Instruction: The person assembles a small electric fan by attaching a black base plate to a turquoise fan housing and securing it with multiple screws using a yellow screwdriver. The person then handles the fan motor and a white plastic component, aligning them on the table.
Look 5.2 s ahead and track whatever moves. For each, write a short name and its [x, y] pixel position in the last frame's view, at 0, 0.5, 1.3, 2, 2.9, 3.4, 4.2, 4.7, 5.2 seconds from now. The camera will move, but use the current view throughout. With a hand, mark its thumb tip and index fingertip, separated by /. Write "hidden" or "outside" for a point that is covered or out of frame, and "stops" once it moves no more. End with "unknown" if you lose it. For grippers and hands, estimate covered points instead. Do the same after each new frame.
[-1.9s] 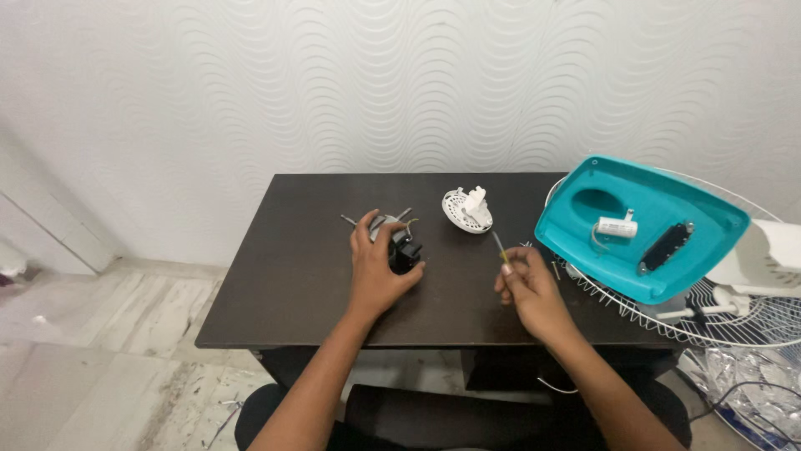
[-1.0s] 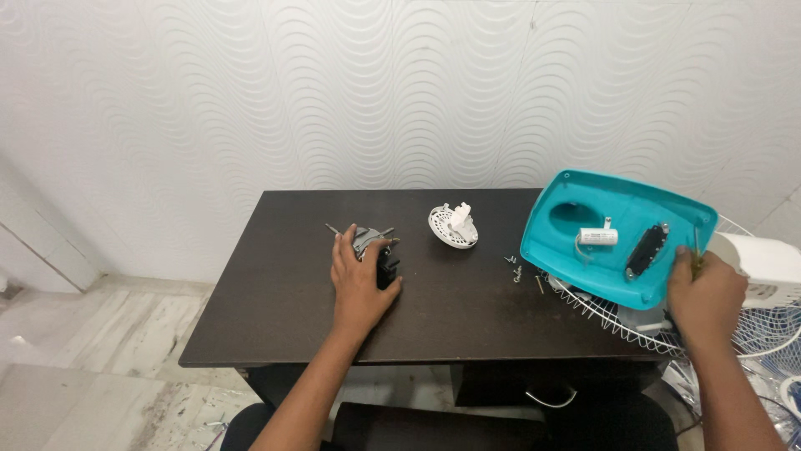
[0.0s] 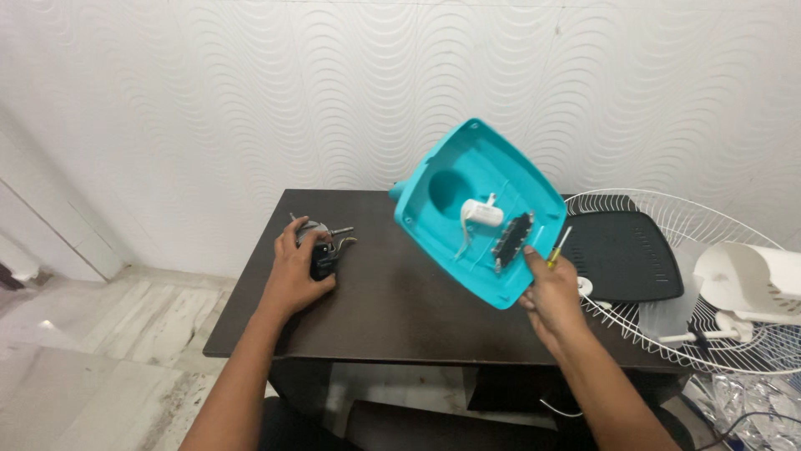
yellow screwdriver: [556, 253] [501, 272] [498, 272] hidden [662, 255] [430, 354] [505, 291] [508, 279] [517, 276]
turquoise fan housing: [479, 213] [430, 253] [428, 255] [423, 257] [422, 257] [417, 252] [411, 243] [408, 186] [388, 201]
black base plate: [618, 256] [618, 256] [618, 256] [617, 259] [620, 184] [419, 251] [419, 247] [421, 252] [434, 259]
left hand: [332, 281]/[326, 237] [333, 267]/[315, 225] [397, 288]/[380, 261] [389, 284]/[375, 257] [388, 284]/[374, 260] [356, 272]/[373, 263] [374, 246]/[368, 231] [406, 264]/[390, 239] [388, 255]/[389, 242]
right hand: [527, 249]/[520, 256] [477, 266]/[471, 274] [482, 266]/[471, 281] [641, 283]/[692, 286] [642, 237]/[656, 239] [436, 318]/[431, 317] [483, 274]/[493, 253] [482, 276]/[485, 268] [490, 275]/[489, 271]

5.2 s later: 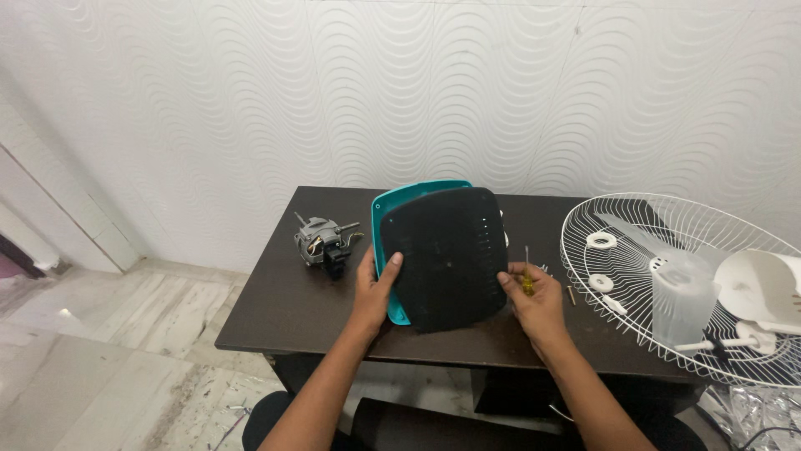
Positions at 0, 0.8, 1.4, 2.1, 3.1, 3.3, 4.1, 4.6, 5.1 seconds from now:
yellow screwdriver: [527, 277] [481, 200] [529, 238] [522, 255] [506, 261] [503, 268] [498, 274] stops
turquoise fan housing: [398, 200] [428, 227] [404, 219] [430, 315] [431, 316] [378, 200] [370, 205] [373, 205] [361, 220]
black base plate: [444, 259] [476, 256] [454, 241] [438, 247] [430, 247] [427, 253] [423, 252] stops
left hand: [398, 255]/[399, 241] [394, 271]/[412, 247] [407, 267]/[414, 257] [373, 267]/[397, 240] [395, 260]/[363, 227] [399, 262]/[375, 229] [391, 258]/[377, 233] [391, 258]/[385, 240] [392, 255]/[380, 244]
right hand: [500, 276]/[498, 271] [496, 205]/[485, 196] [499, 225]/[514, 215] [497, 247]/[497, 239] [484, 252]/[486, 245] [482, 255]/[489, 249] [478, 265]/[478, 249] [477, 266]/[476, 257] [468, 273]/[473, 261]

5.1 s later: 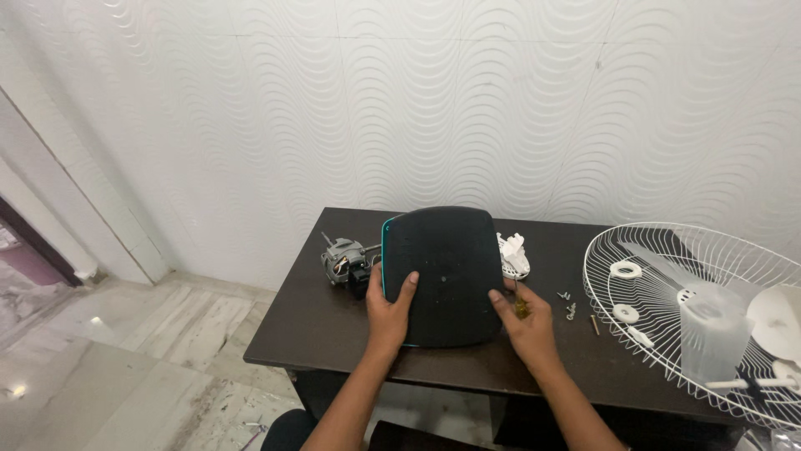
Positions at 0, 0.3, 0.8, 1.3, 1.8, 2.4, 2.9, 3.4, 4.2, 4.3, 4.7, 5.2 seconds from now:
yellow screwdriver: [519, 303] [515, 301] [524, 301] [522, 299] [526, 305] [521, 307] [522, 302] [531, 303] [535, 298] [536, 297] [537, 270] [534, 262]
turquoise fan housing: [386, 238] [393, 235] [458, 350] [461, 346] [473, 348] [513, 232] [400, 246] [453, 225] [460, 258] [460, 256] [454, 246] [458, 220]
black base plate: [443, 277] [448, 279] [460, 277] [454, 274] [453, 277] [455, 275] [457, 277] [458, 285] [468, 293] [467, 291] [457, 290] [460, 294]
left hand: [415, 274]/[402, 262] [418, 278]/[410, 263] [434, 300]/[417, 266] [438, 292]/[410, 250] [424, 283]/[393, 240] [418, 276]/[394, 236] [426, 277]/[405, 242] [421, 289]/[403, 249] [440, 311]/[426, 280] [437, 307]/[425, 271] [434, 297]/[421, 258] [417, 272]/[418, 250]
right hand: [490, 295]/[494, 283] [490, 294]/[493, 284] [497, 287]/[502, 291] [501, 286]/[505, 267] [505, 293]/[516, 260] [505, 294]/[518, 262] [501, 287]/[508, 268] [497, 300]/[507, 278] [507, 298]/[511, 274] [504, 297]/[510, 273] [502, 268]/[504, 235] [507, 248]/[504, 238]

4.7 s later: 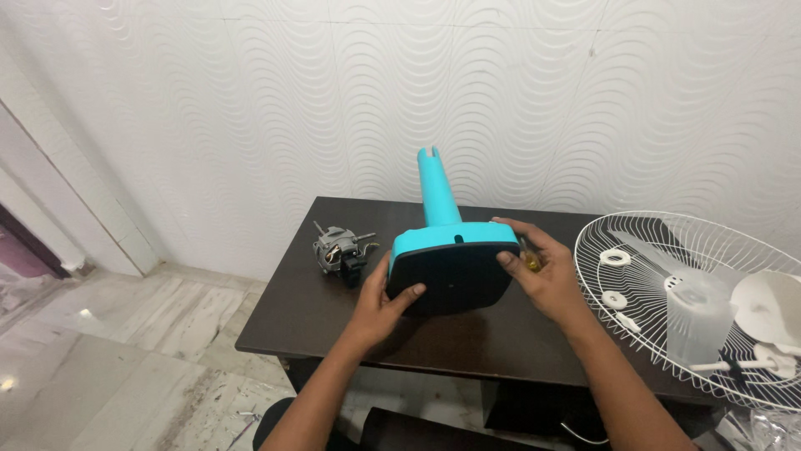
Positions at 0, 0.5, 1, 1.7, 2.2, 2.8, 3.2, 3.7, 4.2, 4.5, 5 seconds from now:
yellow screwdriver: [529, 258] [527, 251] [494, 283] [492, 287] [568, 255] [549, 271] [539, 275] [527, 287] stops
turquoise fan housing: [448, 234] [452, 208] [385, 207] [385, 219] [384, 222] [385, 222] [382, 226] [383, 228] [383, 228] [379, 215] hidden
black base plate: [451, 278] [453, 282] [435, 261] [437, 252] [438, 252] [439, 252] [439, 253] [438, 255] [438, 253] [434, 249] [425, 246]
left hand: [427, 285]/[415, 247] [411, 260]/[412, 238] [395, 248]/[390, 234] [416, 295]/[403, 262] [420, 294]/[405, 259] [420, 293]/[404, 258] [421, 295]/[402, 265] [421, 296]/[401, 260] [417, 292]/[399, 255] [411, 291]/[387, 256] [406, 289]/[383, 250]
right hand: [496, 256]/[498, 224] [500, 236]/[497, 227] [474, 281]/[474, 265] [472, 286]/[474, 276] [560, 259]/[565, 257] [553, 283]/[560, 276] [547, 286]/[553, 280] [532, 295]/[537, 293] [511, 280]/[504, 273] [508, 278]/[505, 272] [512, 282]/[505, 279]

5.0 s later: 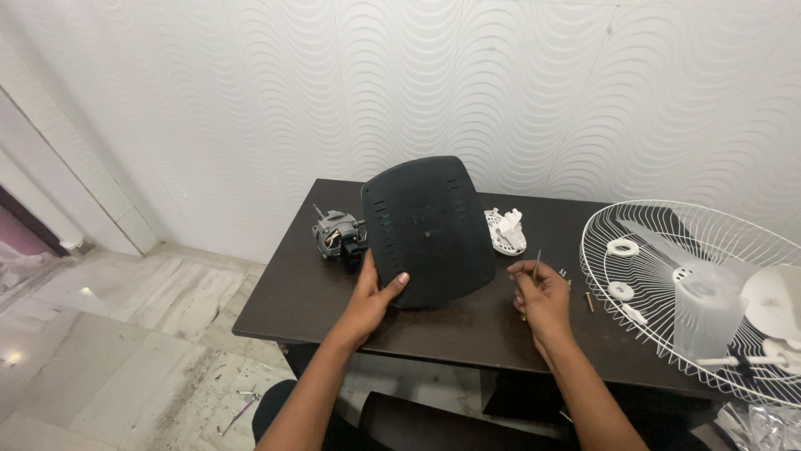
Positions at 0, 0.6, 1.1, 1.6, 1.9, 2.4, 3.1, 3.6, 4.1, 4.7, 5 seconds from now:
yellow screwdriver: [534, 271] [514, 278] [511, 281] [509, 279] [510, 280] [509, 279] [509, 280] [525, 263] [519, 275] [471, 293] [452, 292]
turquoise fan housing: hidden hidden [377, 191] [377, 194] [377, 196] [376, 198] [377, 199] [374, 200] [382, 217] stops
left hand: [407, 275]/[385, 236] [413, 279]/[392, 236] [421, 287]/[391, 239] [418, 283]/[397, 238] [420, 288]/[395, 238] [422, 297]/[396, 234] [422, 299]/[391, 239] [421, 290]/[397, 233] [427, 277]/[401, 228] [426, 273]/[399, 225] [426, 273]/[403, 230]
right hand: [515, 270]/[508, 267] [493, 276]/[496, 288] [491, 278]/[496, 292] [491, 280]/[491, 291] [491, 281]/[492, 290] [493, 280]/[491, 287] [492, 279]/[494, 290] [510, 270]/[504, 259] [502, 276]/[498, 262] [455, 297]/[450, 287] [433, 298]/[430, 291]

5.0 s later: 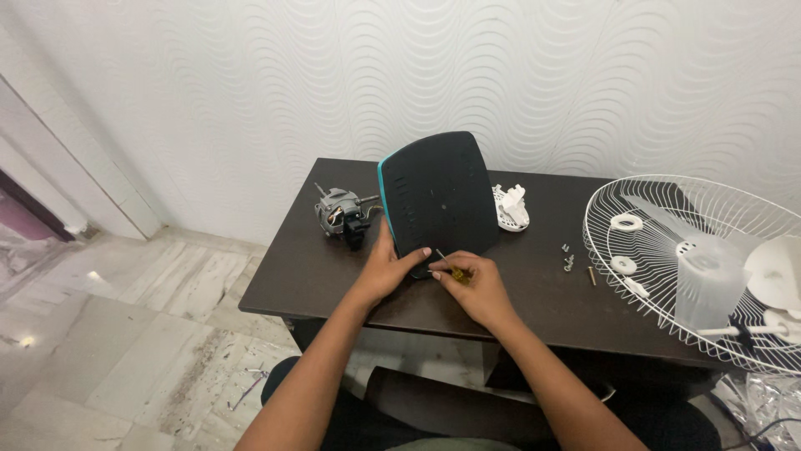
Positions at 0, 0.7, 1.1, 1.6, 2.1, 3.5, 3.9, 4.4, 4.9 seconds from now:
yellow screwdriver: [453, 268] [447, 272] [441, 278] [437, 273] [438, 270] [455, 273] stops
right hand: [435, 274]/[432, 268] [429, 278]/[427, 270] [429, 278]/[430, 270] [424, 279]/[434, 271] [421, 279]/[433, 266] [451, 280]/[447, 270] [450, 286]/[454, 272] [451, 281]/[456, 267] [453, 281]/[455, 266]

